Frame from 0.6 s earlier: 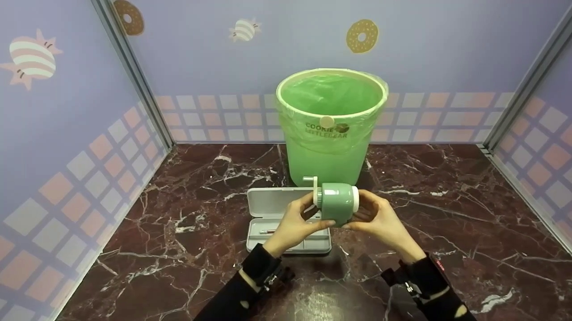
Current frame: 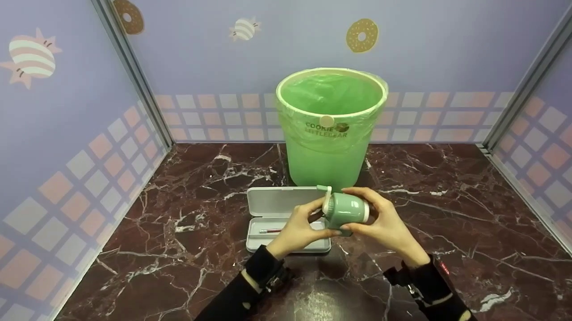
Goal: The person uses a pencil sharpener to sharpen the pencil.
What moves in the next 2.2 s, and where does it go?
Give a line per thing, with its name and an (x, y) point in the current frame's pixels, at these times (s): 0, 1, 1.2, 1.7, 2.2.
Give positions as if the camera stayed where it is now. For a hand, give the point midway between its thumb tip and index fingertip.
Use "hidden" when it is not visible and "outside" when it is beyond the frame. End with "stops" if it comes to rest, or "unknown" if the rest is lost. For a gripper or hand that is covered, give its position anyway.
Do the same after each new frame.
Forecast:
green hand-crank pencil sharpener: (345, 210) (365, 213) (363, 219) (363, 222) (364, 224)
left hand: (336, 211) (302, 185) (289, 189) (264, 191) (262, 189)
right hand: (340, 204) (357, 207) (354, 212) (355, 215) (372, 196)

